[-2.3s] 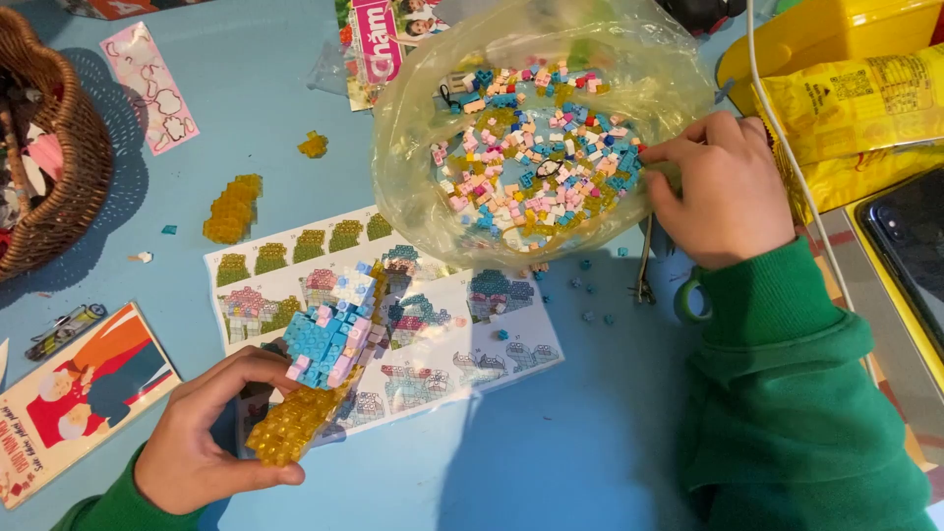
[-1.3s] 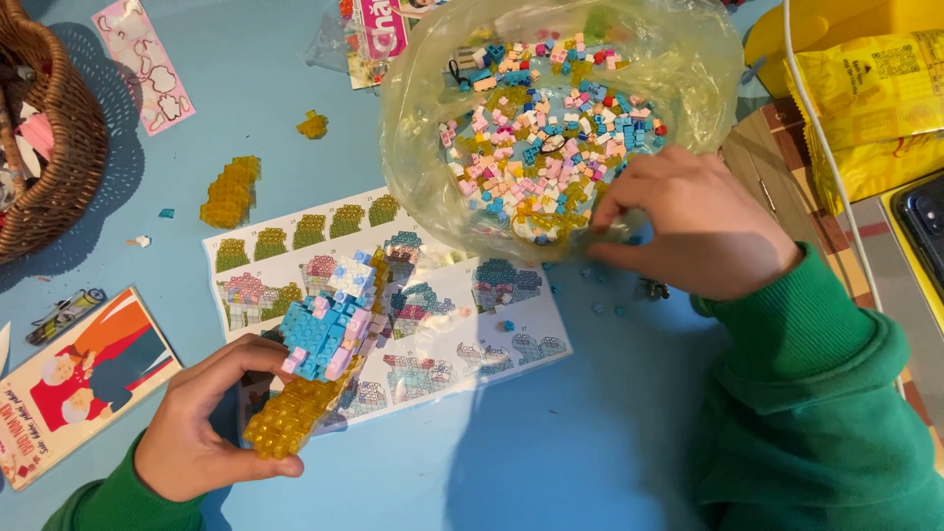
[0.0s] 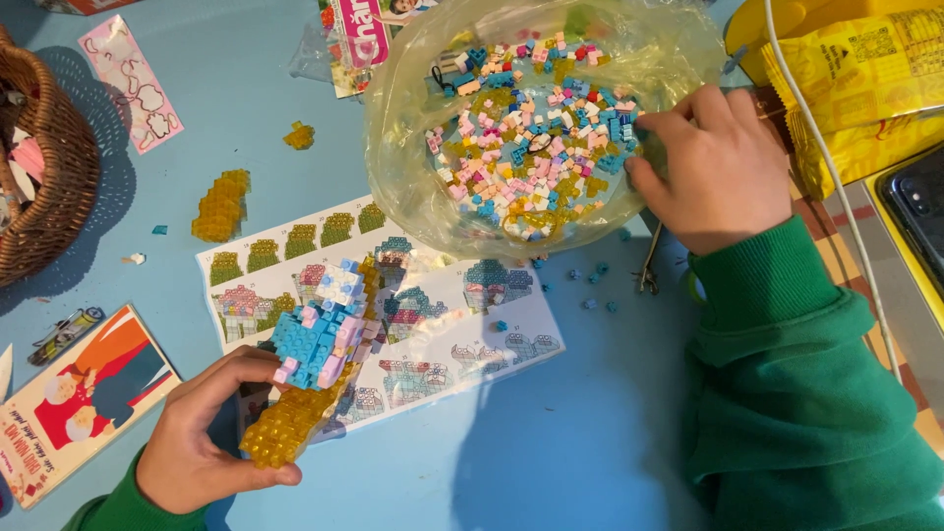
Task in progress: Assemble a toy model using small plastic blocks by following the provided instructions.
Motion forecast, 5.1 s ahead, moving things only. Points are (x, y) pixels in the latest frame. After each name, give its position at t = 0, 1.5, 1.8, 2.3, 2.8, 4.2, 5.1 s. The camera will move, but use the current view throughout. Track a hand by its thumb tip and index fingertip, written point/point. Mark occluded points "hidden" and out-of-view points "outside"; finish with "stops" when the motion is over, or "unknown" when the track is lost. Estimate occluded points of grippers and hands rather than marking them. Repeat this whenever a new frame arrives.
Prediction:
blue, pink and gold block model: (314, 361) (299, 364) (298, 365) (301, 360) (304, 363) (291, 336) (291, 336)
yellowish plastic bag of small blocks: (543, 121) (537, 138) (537, 140) (540, 140) (538, 144) (512, 160) (518, 149)
left hand: (294, 467)/(288, 374) (288, 437)/(259, 379) (283, 436)/(258, 377) (286, 434)/(259, 377) (289, 453)/(262, 378) (516, 265)/(504, 215) (518, 270)/(504, 218)
right hand: (631, 158)/(648, 112) (599, 186)/(586, 176) (543, 257)/(529, 214) (550, 253)/(538, 246) (550, 273)/(568, 236) (557, 260)/(566, 236) (527, 208)/(521, 159)

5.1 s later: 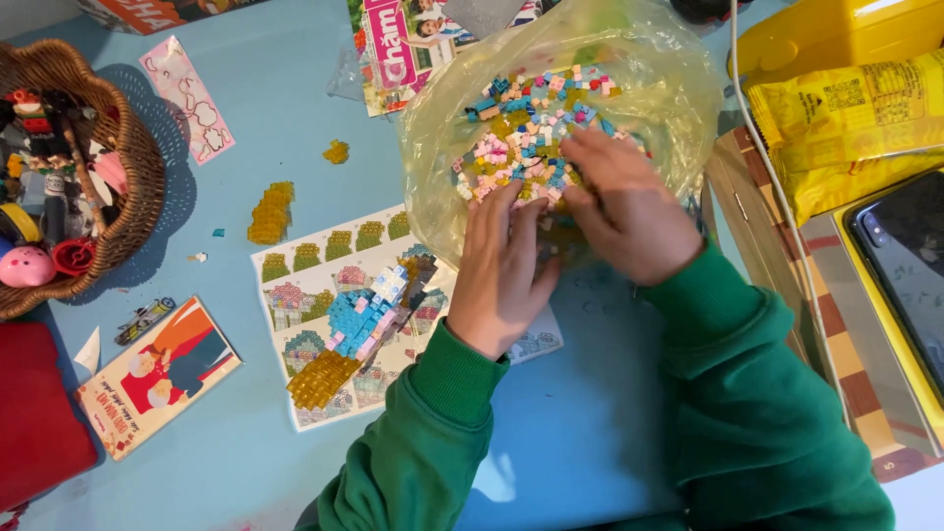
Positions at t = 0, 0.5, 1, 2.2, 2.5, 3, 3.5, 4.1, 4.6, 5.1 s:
yellowish plastic bag of small blocks: (561, 130) (551, 135) (551, 133) (557, 136) (561, 132) (553, 128) (536, 132) (536, 135) stops
left hand: (554, 256)/(543, 202) (556, 253)/(547, 206) (555, 255)/(545, 207) (558, 260)/(550, 215) (557, 261)/(551, 212) (538, 287)/(525, 225) (499, 312)/(484, 253) (503, 318)/(484, 267) (491, 299)/(482, 258) (474, 286)/(492, 254)
right hand: (568, 192)/(563, 140) (638, 80)/(644, 96) (636, 77)/(641, 90) (623, 124)/(587, 97) (572, 205)/(556, 155) (556, 218)/(544, 175) (532, 231)/(508, 202) (484, 255)/(465, 218) (587, 196)/(557, 171) (572, 224)/(559, 204)

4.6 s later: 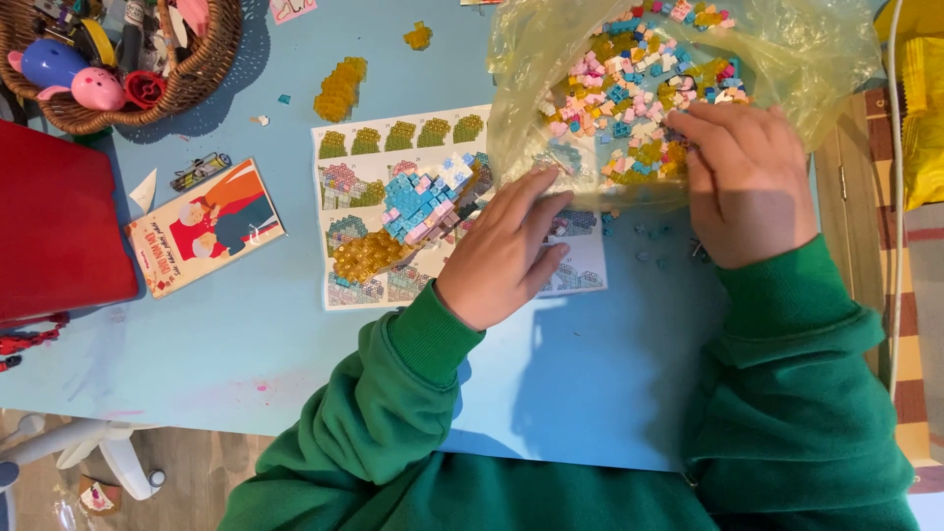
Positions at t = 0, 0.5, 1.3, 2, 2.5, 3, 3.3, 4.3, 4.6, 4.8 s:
yellowish plastic bag of small blocks: (667, 77) (667, 72) (658, 65) (659, 60) (660, 58) (664, 63) (665, 66) (650, 76) (663, 71) (663, 73)
left hand: (566, 243)/(565, 198) (556, 223)/(588, 191) (575, 225)/(578, 173) (577, 223)/(577, 172) (579, 223)/(575, 171) (581, 228)/(574, 172) (578, 226)/(573, 173) (574, 222)/(572, 167) (584, 218)/(581, 164) (586, 217)/(584, 164)
right hand: (701, 153)/(677, 118) (672, 183)/(664, 157) (653, 140)/(640, 115) (654, 93)/(640, 80) (609, 111)/(583, 87) (584, 127)/(557, 117) (598, 112)/(571, 89) (922, 358)/outside outside outside

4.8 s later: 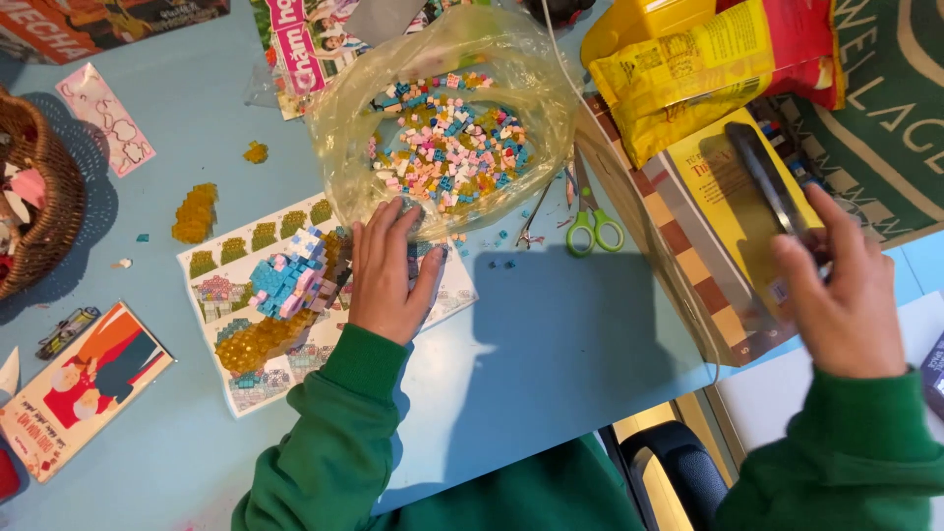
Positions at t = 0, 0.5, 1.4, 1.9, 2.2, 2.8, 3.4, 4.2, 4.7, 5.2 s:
yellowish plastic bag of small blocks: (443, 130) (444, 128) (453, 132) (450, 139) (456, 141) (460, 125) (459, 115) (462, 117) (456, 112) (442, 110)
black smartphone: (776, 199) (766, 221) (718, 181) stops
left hand: (432, 250)/(418, 211) (436, 252)/(423, 213) (446, 254)/(431, 212) (468, 192)/(458, 146) (479, 191)/(467, 149) (477, 177)/(460, 140) (464, 172)/(449, 132) (450, 176)/(416, 128) (449, 175)/(412, 124) (433, 203)/(414, 126)
right hand: (784, 237)/(813, 195) (867, 251)/(746, 216) unknown

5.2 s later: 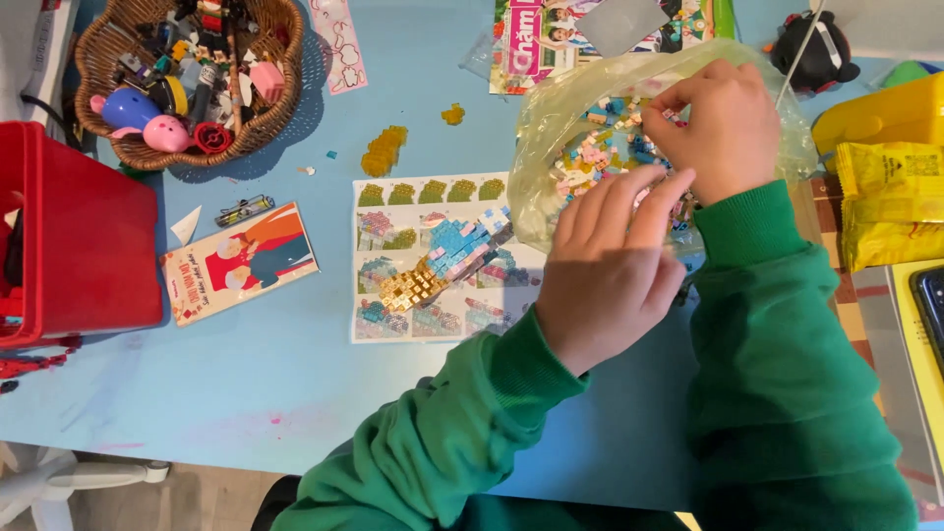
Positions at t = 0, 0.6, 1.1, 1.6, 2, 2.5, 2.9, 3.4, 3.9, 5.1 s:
blue, pink and gold block model: (447, 258) (447, 258) (447, 258) (466, 259) (476, 255) (472, 258) (473, 259) (479, 257) (479, 256) (459, 237)
yellowish plastic bag of small blocks: (656, 148) (670, 155) (665, 161) (644, 172) stops
tiny pink block: hidden hidden hidden (510, 258) (503, 254) (492, 267) (494, 270) hidden hidden hidden
left hand: (655, 255)/(686, 175) (352, 313)/(366, 299) (360, 312)/(372, 296) (451, 292)/(430, 235) (472, 298)/(450, 248) (473, 300)/(449, 238) (473, 300)/(453, 243) (481, 313)/(455, 248) (463, 304)/(447, 236) (415, 204)/(469, 197)
right hand: (657, 106)/(664, 110) (650, 110)/(650, 109) (645, 103)/(652, 109) (516, 262)/(515, 248) (504, 260)/(514, 250) (497, 249)/(503, 240) (499, 250)/(506, 244) (502, 248)/(511, 244) (504, 255)/(496, 241) (488, 257)/(475, 235)

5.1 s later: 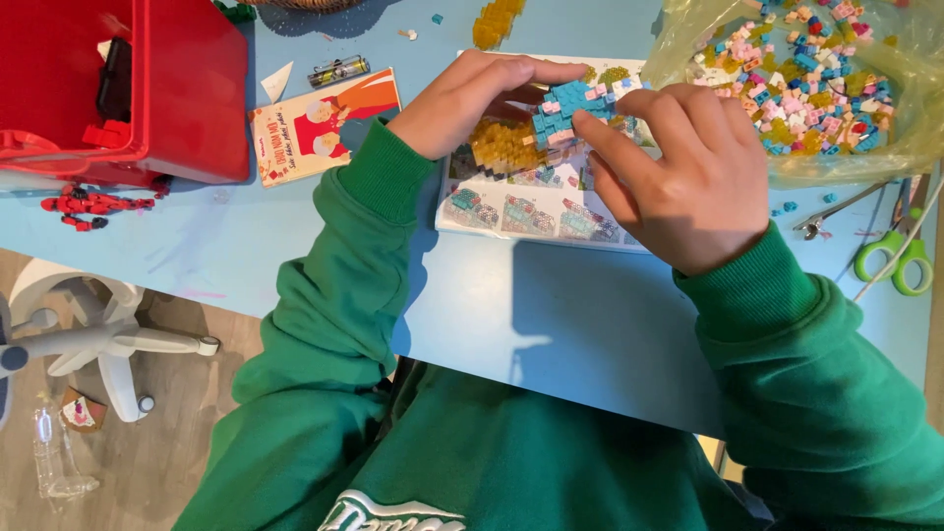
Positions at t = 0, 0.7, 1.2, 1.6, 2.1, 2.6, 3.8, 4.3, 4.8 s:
blue, pink and gold block model: (558, 122) (551, 137) (553, 133) (554, 134) (552, 131) (554, 133) (615, 123) stops
left hand: (526, 65)/(582, 71) (525, 90)/(579, 97) (525, 88)/(581, 95) (518, 86)/(582, 89) (499, 88)/(567, 81) (501, 93)/(566, 87) (494, 152)/(510, 137) (491, 209)/(477, 189) (462, 208)/(451, 197)
right hand: (590, 145)/(585, 114) (586, 150)/(576, 143) (590, 145)/(580, 140) (637, 157)/(653, 112) (751, 229)/(767, 194) (734, 245)/(726, 232) (525, 270)/(526, 235) (503, 277)/(518, 245) (783, 227)/(809, 191)

